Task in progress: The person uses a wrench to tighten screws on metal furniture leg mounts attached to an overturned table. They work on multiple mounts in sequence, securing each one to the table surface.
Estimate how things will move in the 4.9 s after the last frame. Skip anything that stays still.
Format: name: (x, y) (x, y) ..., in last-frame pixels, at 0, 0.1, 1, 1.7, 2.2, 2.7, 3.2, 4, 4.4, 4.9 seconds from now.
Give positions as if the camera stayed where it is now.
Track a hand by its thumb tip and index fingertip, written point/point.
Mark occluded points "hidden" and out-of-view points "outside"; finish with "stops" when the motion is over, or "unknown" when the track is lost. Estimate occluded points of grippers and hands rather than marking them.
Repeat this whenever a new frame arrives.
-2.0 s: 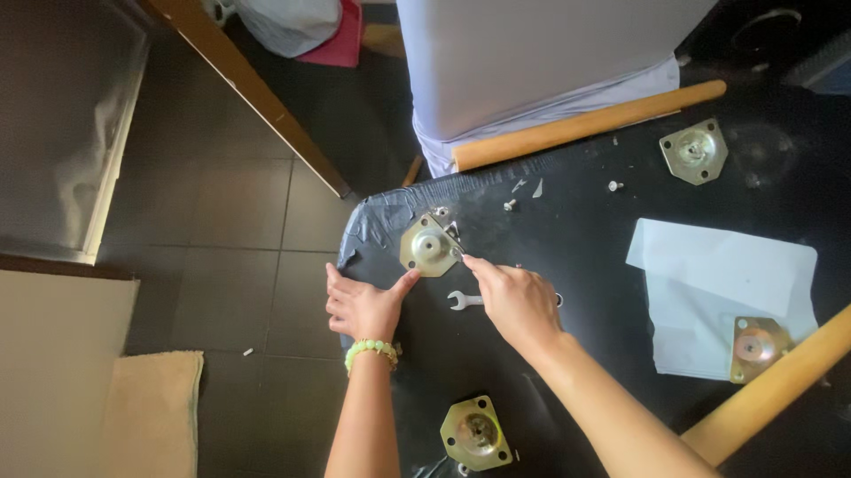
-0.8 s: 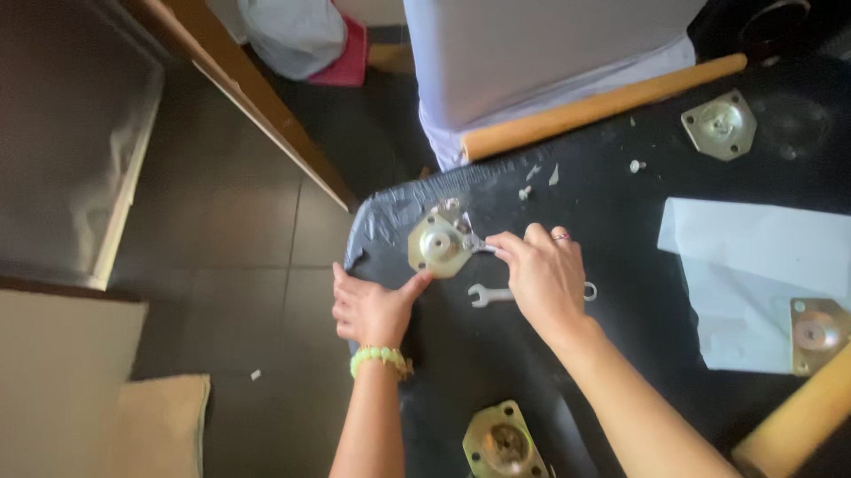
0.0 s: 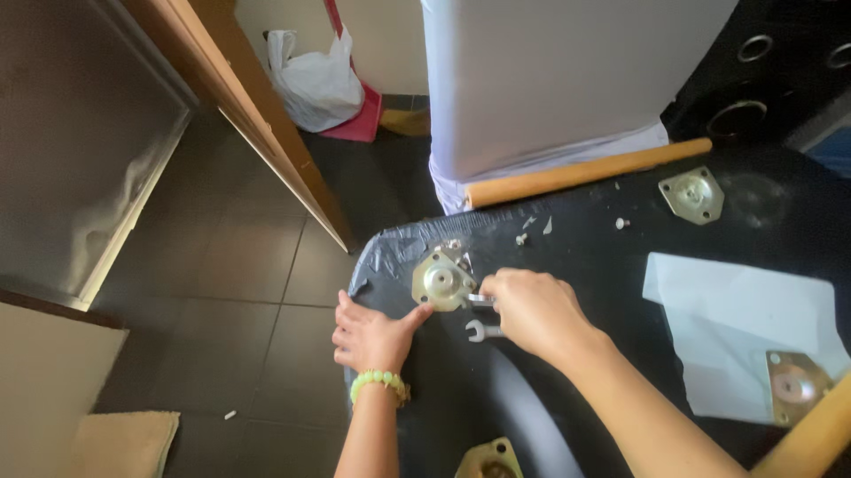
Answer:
double open-ended steel wrench: (489, 300) (492, 289) (483, 280) (469, 256) (460, 245) (493, 276) (484, 275) (493, 253) (480, 225) (456, 226)
left hand: (430, 308)/(335, 296) (429, 305)/(334, 293) (429, 295)/(335, 285) (428, 291)/(337, 282) stops
right hand: (502, 304)/(489, 299) (503, 292)/(493, 285) (495, 300)/(481, 276) (482, 248)/(481, 247) (467, 229)/(468, 228) (493, 281)/(495, 275) (484, 279)/(491, 280) (500, 252)/(490, 252) (487, 218)/(487, 216) (438, 202)/(422, 195)

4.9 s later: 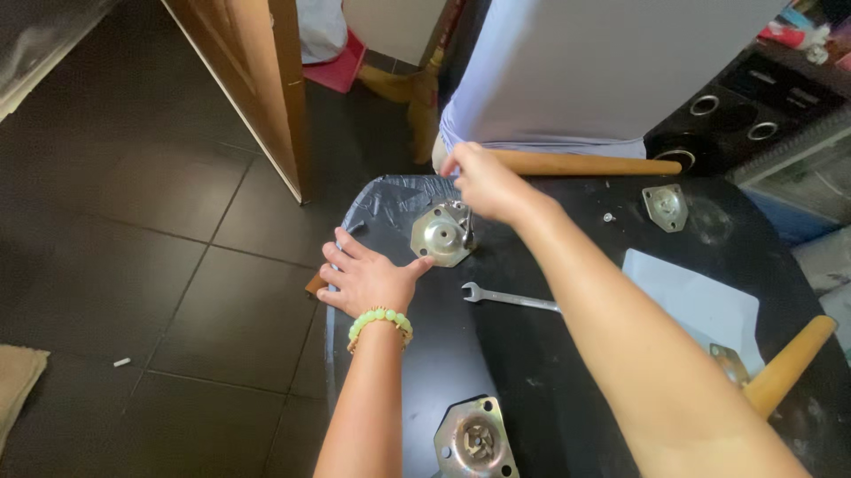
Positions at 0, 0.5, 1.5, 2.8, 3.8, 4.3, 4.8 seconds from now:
double open-ended steel wrench: (468, 207) (483, 272) (505, 264) (487, 222) (482, 280) (486, 277) (491, 250)
right hand: (457, 179)/(444, 168) (513, 238)/(485, 222) (506, 270)/(494, 250) (503, 215)/(482, 225) (491, 291)/(484, 269) (489, 273)/(481, 258) (490, 247)/(481, 244)

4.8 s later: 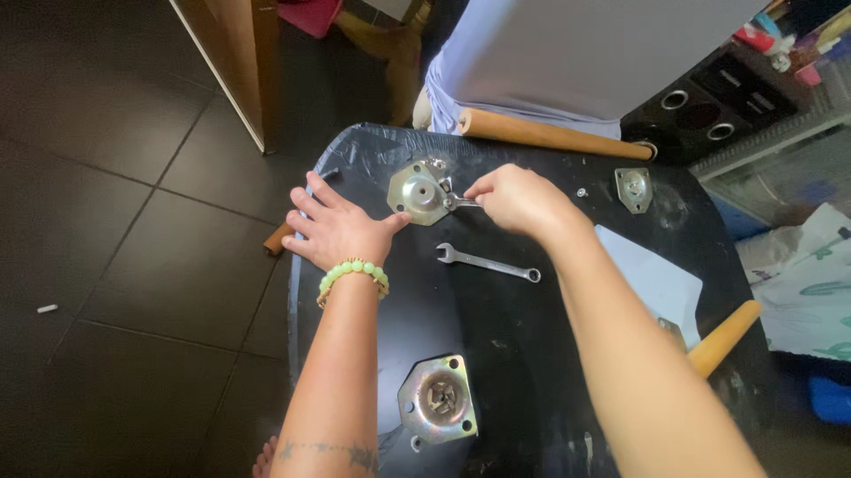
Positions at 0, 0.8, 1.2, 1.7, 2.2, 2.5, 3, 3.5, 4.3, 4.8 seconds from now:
double open-ended steel wrench: (480, 203) (483, 188) (478, 191) (473, 193) (461, 173) (526, 217) stops
silver combination wrench: (488, 263) (488, 263) (488, 263) (488, 263) (488, 263) (488, 263) (501, 237) (496, 223) (484, 219) (492, 169)
small silver bolt: (449, 202) (450, 193) (447, 192) (446, 192) (449, 195) (449, 195) (449, 195) (449, 195) (448, 189) (453, 180)
right hand: (480, 200)/(470, 196) (484, 185)/(472, 188) (478, 185)/(467, 188) (473, 197)/(464, 191) (467, 168)/(460, 165) (522, 222)/(523, 209) (501, 242)/(508, 232) (498, 220)/(491, 203) (481, 220)/(475, 201) (502, 166)/(484, 164)

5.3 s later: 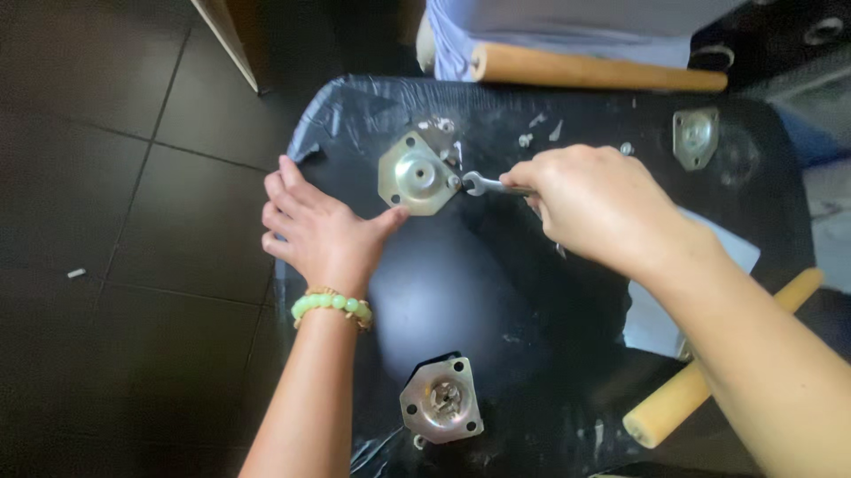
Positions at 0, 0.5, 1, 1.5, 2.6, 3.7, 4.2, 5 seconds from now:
double open-ended steel wrench: (539, 220) (539, 220) (539, 220) (539, 220) (539, 220) (539, 220) (539, 220) (554, 274)
silver combination wrench: (521, 189) (508, 172) (475, 134) (495, 132) (531, 121) (528, 191) (560, 246) (486, 269)
small silver bolt: (453, 181) (453, 181) (453, 169) hidden (470, 180) (463, 196) (475, 226) (475, 226)
left hand: (401, 212)/(276, 162) (402, 205)/(273, 150) (403, 204)/(276, 149) (408, 204)/(284, 150) (423, 225)/(283, 157) (422, 223)/(286, 143) (439, 211)/(288, 126) (485, 270)/(474, 282)
right hand: (537, 198)/(509, 185) (532, 185)/(499, 172) (492, 154)/(497, 154) (492, 156)/(492, 156) (517, 154)/(516, 154) (536, 198)/(518, 178) (557, 251)/(547, 230) (584, 276)/(592, 269)

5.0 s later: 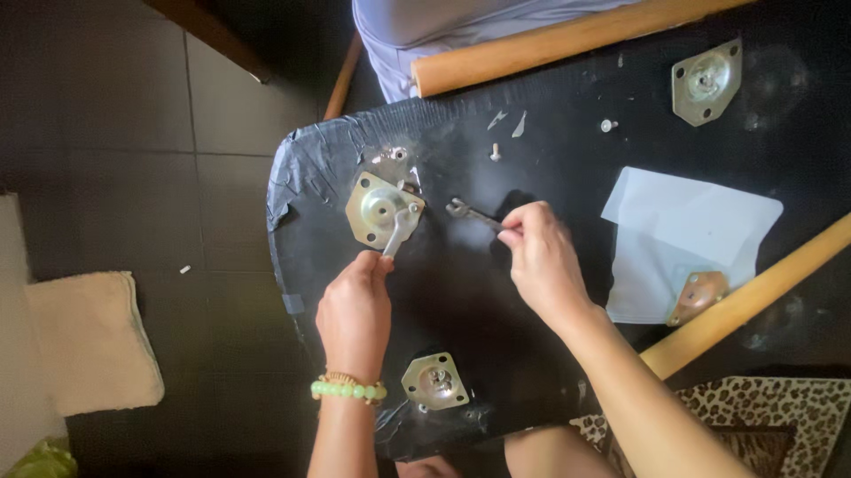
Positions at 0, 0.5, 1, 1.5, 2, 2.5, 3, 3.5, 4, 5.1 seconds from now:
double open-ended steel wrench: (495, 224) (465, 217) (434, 179) (464, 154) (534, 190) (548, 167) (522, 259) (506, 225) stops
silver combination wrench: (387, 256) (375, 250) (382, 250) (393, 231) (436, 232) (436, 233) (454, 272) (437, 244) stops
domed metal leg mounting plate: (383, 211) (383, 211) (383, 211) (383, 211) (383, 211) (383, 211) (383, 211) (357, 218) (362, 209) (391, 150)
small silver bolt: (414, 208) (414, 208) (404, 211) (427, 183) (490, 197) (516, 209) (516, 209) (516, 209) hidden hidden
left hand: (381, 261)/(382, 268) (378, 254)/(371, 256) (375, 252)/(380, 257) (396, 225)/(395, 232) (435, 227)/(439, 248) (444, 237)/(439, 254) (458, 302)/(449, 257) (389, 252)/(328, 217) (378, 230)/(318, 205) (401, 199)/(400, 193)
right hand: (502, 231)/(510, 221) (482, 220)/(457, 207) (441, 174)/(426, 178) (482, 144)/(466, 146) (547, 184)/(530, 189) (564, 164)/(547, 176) (516, 276)/(529, 249) (492, 251)/(536, 218) (484, 241)/(529, 209) (483, 244)/(528, 208)

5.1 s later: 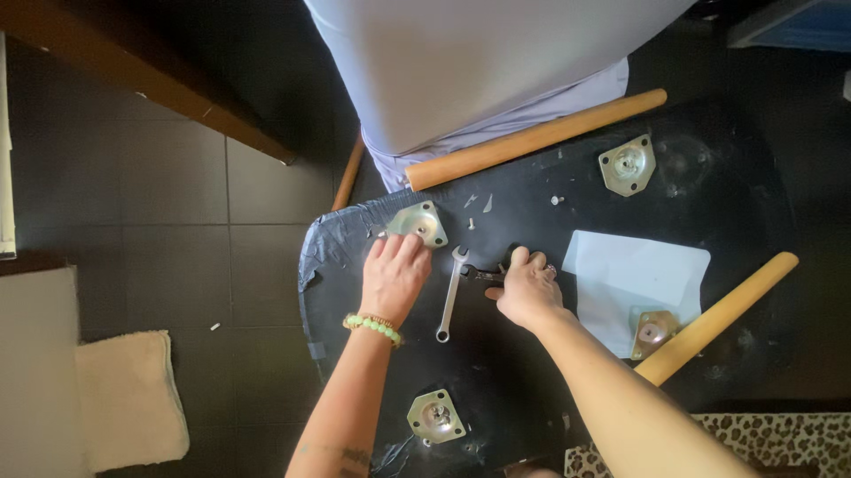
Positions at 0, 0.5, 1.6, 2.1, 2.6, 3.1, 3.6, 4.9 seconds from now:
left hand: (425, 260)/(424, 255) (412, 277)/(392, 267) (484, 238)/(476, 217) (461, 234)/(452, 231) (501, 256)/(504, 255) (459, 232)/(441, 202) (576, 195)/(581, 181) (521, 370)/(501, 348)
right hand: (489, 293)/(521, 265) (490, 291)/(521, 265) (491, 292)/(522, 259) (493, 291)/(523, 262) (493, 288)/(520, 259) (493, 288)/(519, 258) (486, 296)/(497, 275) (477, 297)/(498, 265)

